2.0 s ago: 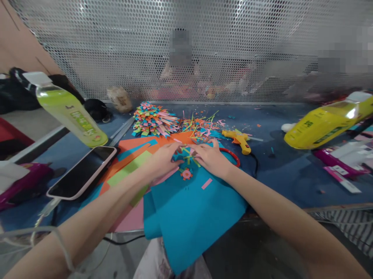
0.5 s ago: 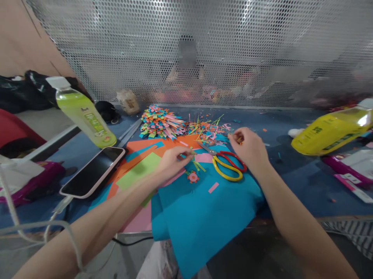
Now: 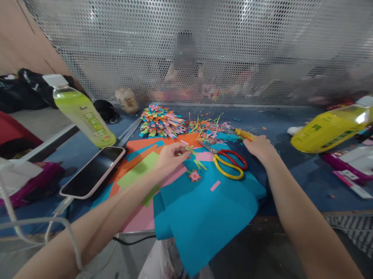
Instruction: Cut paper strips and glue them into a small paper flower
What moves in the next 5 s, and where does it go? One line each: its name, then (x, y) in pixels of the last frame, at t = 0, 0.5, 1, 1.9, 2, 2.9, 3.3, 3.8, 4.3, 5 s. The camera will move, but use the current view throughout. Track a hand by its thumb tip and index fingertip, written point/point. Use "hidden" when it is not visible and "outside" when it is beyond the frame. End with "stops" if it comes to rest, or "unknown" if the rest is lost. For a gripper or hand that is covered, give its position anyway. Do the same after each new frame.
yellow hot glue gun: (248, 136) (225, 124) (215, 130) (220, 127) (229, 126) (241, 141) stops
cluster of green and colored paper strips: (192, 151) (189, 149) (189, 149) (190, 148) (191, 149) (200, 160) (210, 155) (215, 151) (219, 153) (215, 156)
small pink paper flower: (195, 176) (195, 176) (195, 176) (195, 176) (195, 176) (195, 176) (196, 176) (198, 165) (199, 160) (204, 164)
left hand: (193, 153)/(192, 152) (187, 146)/(186, 147) (187, 146)/(186, 146) (189, 146)/(188, 146) (190, 147)/(190, 147) (202, 164)/(199, 147) (197, 180)/(193, 170) (201, 166)/(194, 160) (191, 166)/(199, 164) (196, 172)/(203, 168)
right hand: (243, 140)/(257, 139) (226, 139)/(233, 120) (223, 143)/(223, 123) (226, 140)/(229, 125) (230, 139)/(237, 128) (205, 159)/(201, 159) (211, 151)/(210, 153) (218, 147)/(219, 146) (228, 157)/(225, 157) (222, 162)/(217, 163)

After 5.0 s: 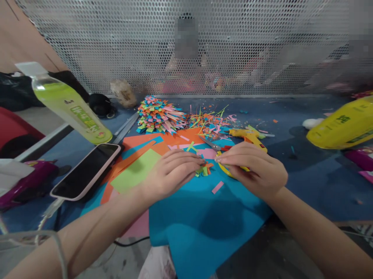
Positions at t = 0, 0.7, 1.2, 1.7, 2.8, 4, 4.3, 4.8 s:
cluster of green and colored paper strips: (217, 157) (218, 158) (213, 156) (211, 157) (207, 169) (209, 172) (207, 169) (206, 166)
left hand: (195, 174)/(203, 170) (198, 167)/(195, 161) (204, 165)/(196, 160) (204, 168)/(198, 163) (193, 172)/(199, 173) (197, 175)/(202, 181) (194, 174)/(202, 180) (194, 171)/(200, 173)
right hand: (226, 163)/(220, 166) (219, 163)/(213, 153) (214, 161)/(211, 151) (215, 158)/(214, 154) (209, 170)/(206, 173) (209, 173)/(208, 175) (209, 169)/(210, 177) (210, 171)/(214, 181)

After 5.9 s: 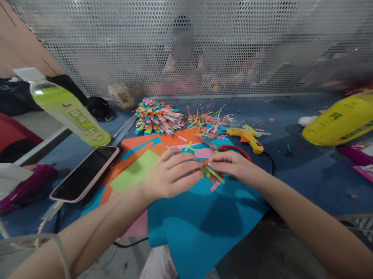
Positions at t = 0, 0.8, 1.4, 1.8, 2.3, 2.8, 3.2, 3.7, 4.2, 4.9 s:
yellow hot glue gun: (246, 136) (246, 136) (245, 134) (247, 130) (239, 109) (228, 119) (226, 120) (224, 120) (224, 119) (240, 130)
cluster of green and colored paper strips: (207, 170) (202, 150) (198, 152) (194, 153) (186, 147) (186, 147) (186, 147) (187, 148) (185, 145) (196, 143)
small pink paper flower: (205, 164) (199, 157) hidden hidden hidden hidden hidden hidden hidden (192, 148)
left hand: (196, 173)/(201, 175) (197, 157)/(192, 153) (196, 158)/(189, 153) (188, 155)/(189, 153) (180, 148)/(182, 148) (179, 149)/(182, 148) (180, 150)/(182, 149) (180, 150)/(182, 149) (177, 146)/(180, 146) (190, 149)/(184, 147)
right hand: (206, 166)/(210, 176) (209, 159)/(210, 160) (234, 137)/(248, 132) (243, 134)/(257, 131) (236, 127)/(248, 109) (230, 137)/(238, 118) (229, 136)/(235, 118) (229, 137)/(235, 120) (231, 136)/(235, 119) (233, 131)/(233, 127)

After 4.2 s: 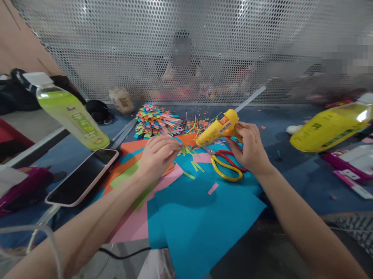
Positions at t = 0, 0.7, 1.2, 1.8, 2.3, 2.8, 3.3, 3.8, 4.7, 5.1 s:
yellow hot glue gun: (222, 127) (234, 137) stops
cluster of green and colored paper strips: (185, 150) (195, 148) (200, 150) (198, 151) (203, 154) (204, 154) (203, 154) (194, 155) (196, 160) (198, 161)
small pink paper flower: hidden (191, 153) (195, 156) (195, 156) (198, 160) (200, 159) (201, 160) (200, 159) stops
left hand: (178, 151)/(181, 150) (190, 153)/(183, 151) (195, 156)/(187, 155) (194, 157)/(186, 154) (198, 162)/(190, 160) (198, 161)/(190, 159) (197, 162)/(191, 159) (185, 156)/(186, 157) (186, 166)/(190, 165) (185, 168)/(191, 168)
right hand: (228, 142)/(231, 127) (229, 138)/(229, 134) (210, 152)/(206, 147) (209, 152)/(211, 137) (207, 152)/(211, 140) (208, 153)/(211, 143) (207, 154)/(210, 144) (208, 158)/(207, 152) (206, 165)/(208, 164) (204, 168)/(209, 156)

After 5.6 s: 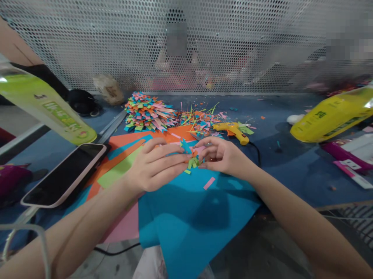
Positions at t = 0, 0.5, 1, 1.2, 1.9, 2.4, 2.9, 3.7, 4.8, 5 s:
cluster of green and colored paper strips: (194, 158) (196, 163) (196, 165) (197, 165) (199, 166) (199, 166) (195, 150) (195, 152) (196, 160) (196, 161)
small pink paper flower: (194, 153) hidden hidden hidden (198, 162) (196, 159) (194, 156) (195, 157) hidden hidden
left hand: (180, 166)/(188, 168) (184, 172)/(188, 176) (187, 176)/(190, 180) (187, 176)/(190, 180) (184, 170)/(191, 170) (186, 170)/(194, 171) (191, 157)/(183, 144) (193, 159)/(186, 147) (183, 168)/(188, 171) (184, 170)/(188, 171)
right hand: (200, 169)/(197, 149) (200, 174)/(194, 154) (201, 176)/(194, 158) (202, 175)/(195, 157) (200, 162)/(199, 163) (199, 164)/(203, 167) (205, 148)/(202, 146) (203, 152)/(201, 154) (201, 162)/(203, 166) (201, 164)/(203, 167)

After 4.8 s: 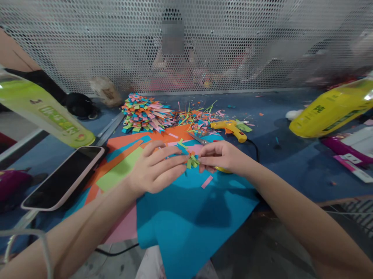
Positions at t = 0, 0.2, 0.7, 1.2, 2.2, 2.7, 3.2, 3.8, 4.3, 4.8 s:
cluster of green and colored paper strips: (192, 159) (192, 160) (193, 162) (195, 164) (198, 164) (192, 147) (193, 148) (191, 148) (193, 157) (192, 159)
left hand: (179, 167)/(183, 170) (179, 169)/(184, 171) (180, 172)/(184, 176) (184, 175)/(186, 178) (185, 173)/(188, 175) (190, 153)/(179, 148) (192, 156)/(180, 148) (189, 155)/(178, 148) (182, 161)/(186, 161) (181, 165)/(184, 166)
right hand: (197, 161)/(199, 164) (197, 163)/(199, 166) (197, 163)/(196, 160) (196, 162)/(200, 168) (195, 157)/(200, 166) (200, 150)/(198, 152) (200, 151)/(199, 155) (200, 145)/(199, 155) (196, 156)/(194, 158) (198, 162)/(190, 154)

